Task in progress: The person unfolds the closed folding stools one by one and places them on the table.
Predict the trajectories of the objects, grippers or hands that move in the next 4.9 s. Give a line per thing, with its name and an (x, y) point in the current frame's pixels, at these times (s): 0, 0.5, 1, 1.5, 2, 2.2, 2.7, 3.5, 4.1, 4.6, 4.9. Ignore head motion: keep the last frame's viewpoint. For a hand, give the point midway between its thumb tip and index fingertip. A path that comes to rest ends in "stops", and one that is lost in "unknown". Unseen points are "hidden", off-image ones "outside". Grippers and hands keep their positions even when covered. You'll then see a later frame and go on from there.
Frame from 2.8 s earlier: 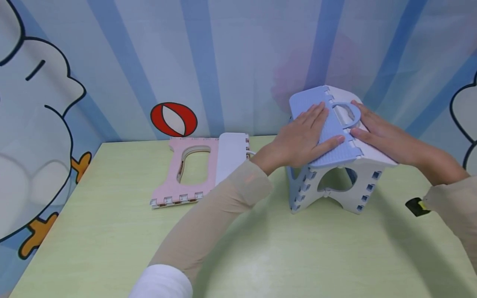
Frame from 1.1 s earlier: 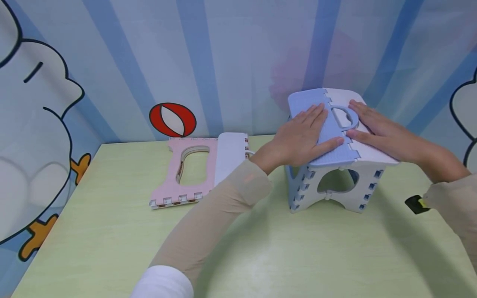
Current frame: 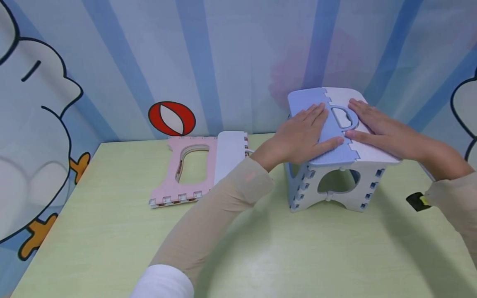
right hand: (340, 119) (339, 118) (342, 118) (346, 125) (350, 134) (348, 142) (342, 162) (301, 199) (277, 197) (267, 192) (261, 187)

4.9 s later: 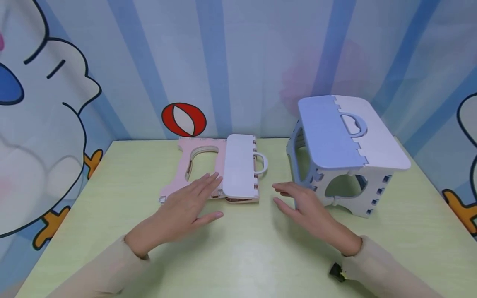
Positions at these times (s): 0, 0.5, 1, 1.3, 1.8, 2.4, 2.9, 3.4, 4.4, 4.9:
pink and white folding stool: (218, 169) (218, 169) (218, 169) (218, 169) (218, 169) (218, 169) (218, 169) (218, 169) (217, 163) (214, 159)
left hand: (223, 193) (203, 186) (201, 188) unknown
right hand: (270, 189) (263, 175) (264, 164) (264, 160) (263, 158) (262, 160) (261, 159) (261, 159) (260, 150) (258, 142)

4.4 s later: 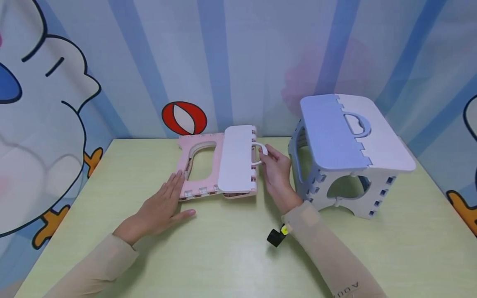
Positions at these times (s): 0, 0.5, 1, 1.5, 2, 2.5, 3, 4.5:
pink and white folding stool: (218, 163) (215, 159) (211, 155) (205, 150) (199, 147) (193, 142) (187, 141) (174, 141)
right hand: (261, 149) (259, 141) (253, 133) (243, 123) (233, 117) (222, 109) (210, 105) (184, 97)

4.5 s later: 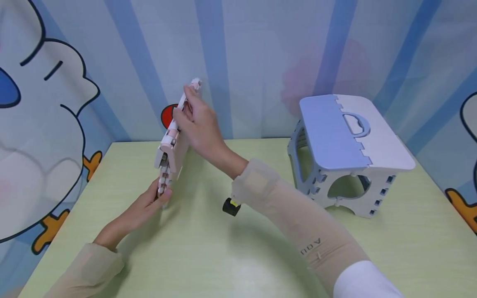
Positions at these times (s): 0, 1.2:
pink and white folding stool: (174, 143) (163, 145)
right hand: (184, 99) (160, 97)

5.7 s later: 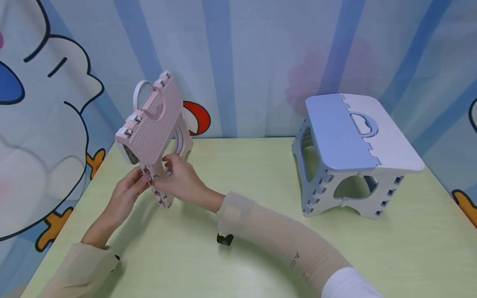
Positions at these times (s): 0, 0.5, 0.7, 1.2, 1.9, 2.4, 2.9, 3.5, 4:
pink and white folding stool: (155, 141) (155, 141) (155, 141) (155, 141) (159, 141) (162, 140) (165, 141) (170, 141) (172, 142)
right hand: (163, 169) (161, 174) (162, 176) (163, 176) (167, 174) (171, 173) (176, 174) (184, 177) (187, 176)

